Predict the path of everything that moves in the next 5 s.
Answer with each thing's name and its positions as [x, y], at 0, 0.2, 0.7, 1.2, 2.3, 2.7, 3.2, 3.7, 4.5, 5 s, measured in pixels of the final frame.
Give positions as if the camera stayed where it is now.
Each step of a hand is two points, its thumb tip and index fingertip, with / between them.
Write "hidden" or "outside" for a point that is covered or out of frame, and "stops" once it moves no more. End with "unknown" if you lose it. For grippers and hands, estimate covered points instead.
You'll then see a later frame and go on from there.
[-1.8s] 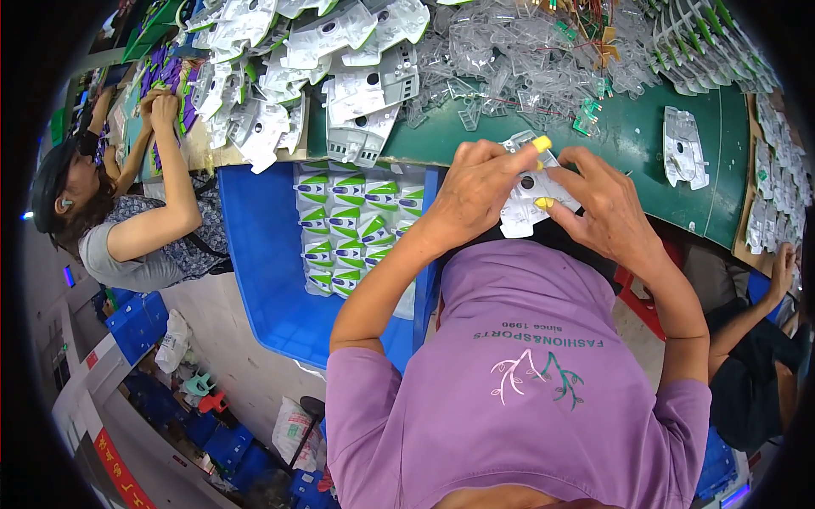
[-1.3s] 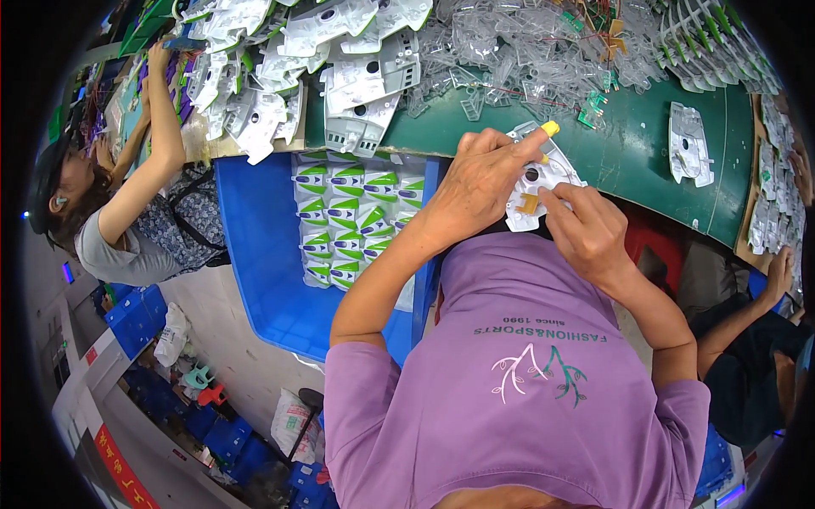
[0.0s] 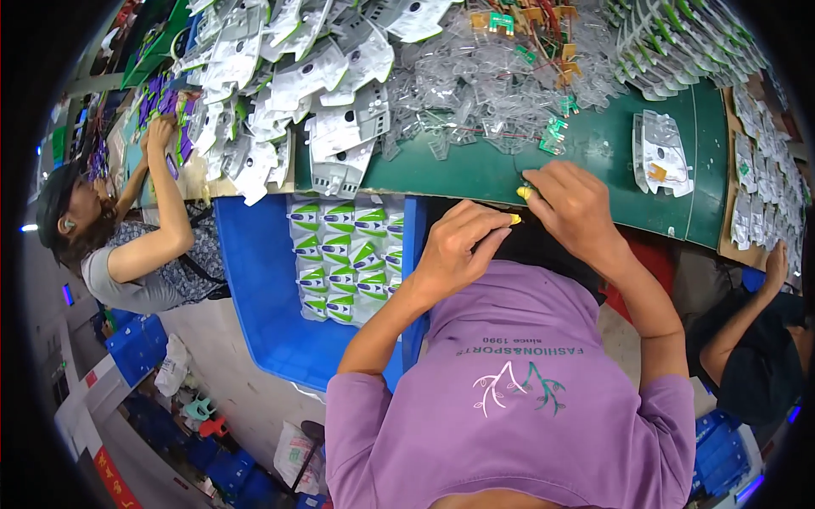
white plastic toy shell: hidden hidden hidden hidden hidden hidden [221, 16] outside [482, 205] [483, 203]
small circuit board with wires: [520, 165] [519, 170] [582, 56] hidden [535, 216] [515, 186] [505, 220] [519, 206] [538, 186] hidden
left hand: [502, 232]/[505, 222] [491, 232]/[493, 222] [517, 190]/[520, 173] [486, 180]/[486, 162] [501, 192]/[500, 173] [502, 188]/[495, 165] [499, 194]/[514, 168] outside [452, 237]/[458, 232] [457, 234]/[466, 226]
right hand: [542, 200]/[542, 184] [536, 193]/[538, 184] [647, 72]/[648, 42] [582, 114]/[571, 85] [544, 205]/[532, 174] [532, 194]/[522, 177] [520, 198]/[511, 191] [539, 163]/[538, 156] [557, 196]/[550, 185] [508, 209]/[499, 196]

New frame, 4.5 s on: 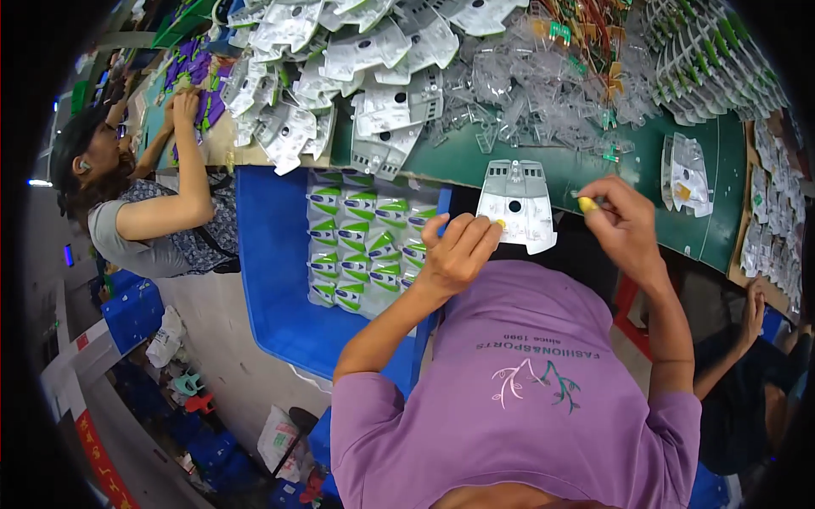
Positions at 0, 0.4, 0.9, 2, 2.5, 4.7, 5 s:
white plastic toy shell: [516, 207] [518, 205] [533, 210] [536, 212] [542, 212] [698, 176] [698, 176]
small circuit board with wires: [576, 195] hidden hidden hidden [543, 226] [693, 189] [693, 189]
small circuit board with wires: hidden hidden hidden hidden hidden [528, 161] [542, 182]
clear plastic insert: [486, 137] [486, 137] [471, 146] [538, 176] [538, 172] [695, 150] [695, 150]
left hand: [486, 235]/[494, 230] [492, 233]/[503, 225] [478, 167]/[473, 149] [525, 204]/[536, 167] [528, 206]/[557, 167] [424, 220]/[400, 194] [522, 188]/[521, 169]
right hand: [592, 207]/[587, 195] [544, 214]/[537, 200] [559, 215]/[547, 197] [564, 230]/[565, 205] [571, 245]/[563, 232] [545, 176]/[547, 164] [559, 195]/[562, 180]

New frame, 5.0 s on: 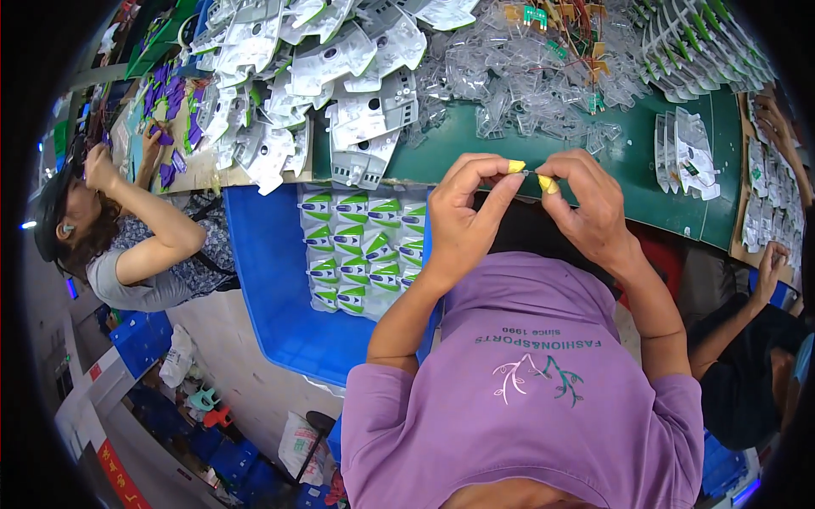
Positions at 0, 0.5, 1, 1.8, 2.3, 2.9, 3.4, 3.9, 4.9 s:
white plastic toy shell: hidden hidden hidden [277, 27] [519, 178] [519, 190] [532, 195] [536, 199] [539, 203]
small circuit board with wires: [531, 174] [532, 176] [548, 156] [585, 147] [571, 172] [610, 167] [623, 182] hidden hidden
clear plastic insert: hidden hidden hidden hidden hidden hidden [463, 142] [524, 166] [536, 164]
left hand: [510, 182]/[508, 163] [516, 181]/[513, 167] [533, 172]/[543, 147] [271, 67]/[247, 32] [532, 236]/[554, 215] [497, 155]/[492, 132] [457, 157]/[442, 136] [490, 197]/[497, 181] [525, 197]/[552, 159]
right hand: [550, 186]/[552, 171] [550, 186]/[548, 176] [546, 172]/[540, 167] [598, 155]/[598, 151] [587, 186]/[584, 174] [546, 192]/[537, 178] [562, 198]/[551, 183] [566, 196]/[549, 183] [571, 220]/[569, 196]

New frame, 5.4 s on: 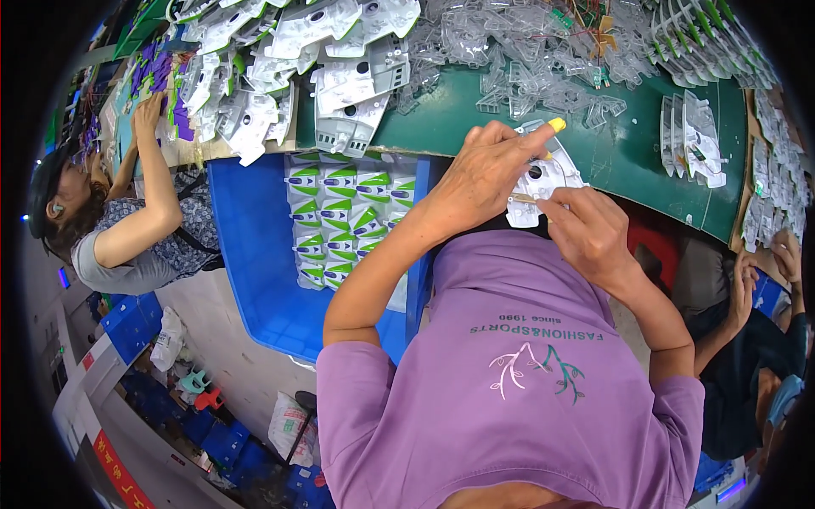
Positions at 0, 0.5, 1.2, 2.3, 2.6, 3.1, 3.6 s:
white plastic toy shell: [537, 176] [543, 179] [715, 142] stops
small circuit board with wires: [523, 199] [529, 206] [707, 154] stops
small circuit board with wires: hidden hidden hidden [591, 88] [585, 114] [549, 105] [552, 113]
clear plastic insert: [532, 132] [542, 140] [710, 114] stops
right hand: [558, 220]/[550, 205] [604, 199]/[607, 185] [730, 191]/[741, 180] [625, 112]/[631, 99] [623, 131]/[624, 114] [565, 129]/[563, 105] [568, 130]/[567, 117]

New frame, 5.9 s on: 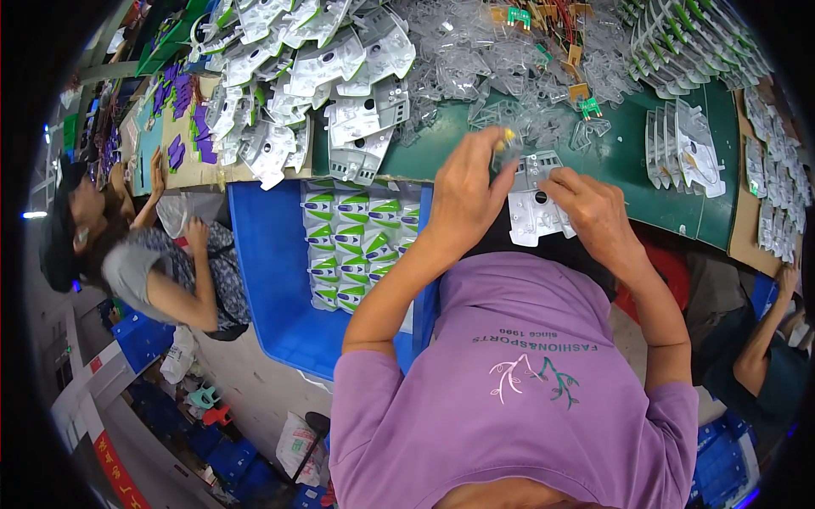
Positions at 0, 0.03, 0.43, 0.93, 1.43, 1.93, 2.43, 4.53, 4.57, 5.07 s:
white plastic toy shell: [539, 199] [540, 200] [544, 204] [540, 204] [542, 204] [546, 203] [549, 203] [709, 147] stops
small circuit board with wires: hidden hidden hidden hidden [636, 210] [562, 215] [543, 216] [703, 155] stops
small circuit board with wires: hidden hidden hidden hidden hidden hidden hidden [578, 29] [578, 29] [584, 85]
clear plastic insert: [504, 148] [513, 159] [542, 166] [542, 166] [549, 168] [543, 164] [546, 164] [703, 119] stops
left hand: [510, 163]/[506, 141] [509, 175]/[510, 153] [519, 201]/[533, 183] [530, 196]/[536, 163] [531, 194]/[548, 154] [530, 198]/[566, 163] [530, 191]/[557, 151] [420, 508]/[585, 348] [418, 503]/[582, 339] [509, 174]/[526, 159]
right hand: [564, 202]/[551, 186] [565, 201]/[552, 185] [565, 199]/[556, 186] [570, 204]/[573, 196] [572, 209]/[577, 204] [586, 233]/[572, 219] [570, 247]/[567, 227] [591, 35]/[596, 25] [585, 22]/[591, 16] [600, 62]/[583, 53]

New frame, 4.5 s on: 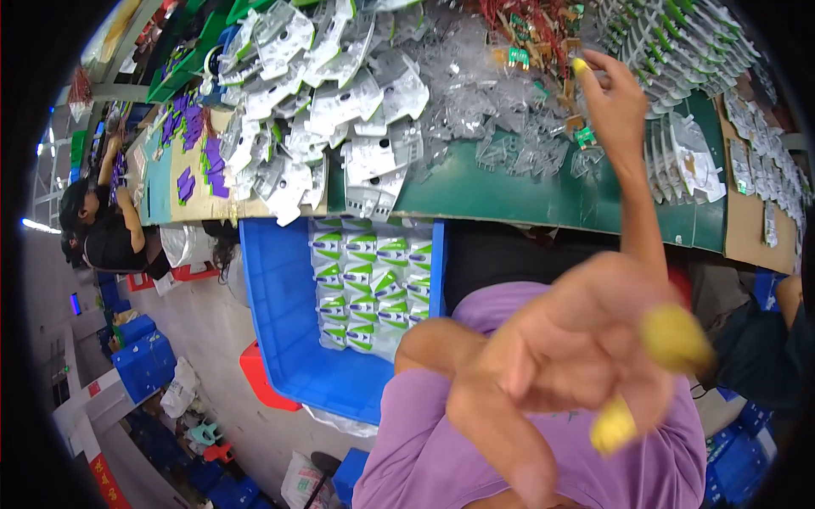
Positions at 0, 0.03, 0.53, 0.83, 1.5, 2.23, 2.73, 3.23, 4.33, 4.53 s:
white plastic toy shell: hidden hidden hidden hidden hidden [285, 34] [296, 26] [474, 185] [522, 224] [523, 225]
small circuit board with wires: [579, 66] [579, 66] [587, 119] [587, 171] [564, 196] [532, 182] [577, 203] [598, 211] [603, 206] [605, 205]
clear plastic insert: hidden hidden hidden hidden hidden hidden hidden hidden [467, 156] [459, 188]
left hand: [487, 482]/[616, 304] [485, 479]/[612, 300] [524, 203]/[538, 189] [516, 148]/[522, 127] [545, 181]/[542, 166] [524, 185]/[525, 164] [312, 58]/[306, 39] [464, 232]/[470, 214] [462, 160]/[461, 145] [448, 185]/[457, 165]
right hand: [591, 71]/[595, 61] [585, 59]/[591, 52] [600, 97]/[585, 89] [601, 182]/[594, 171] [575, 195]/[569, 179] [542, 192]/[536, 187] [561, 180]/[560, 174] [600, 192]/[595, 183] [551, 227]/[539, 212] [553, 226]/[540, 213]

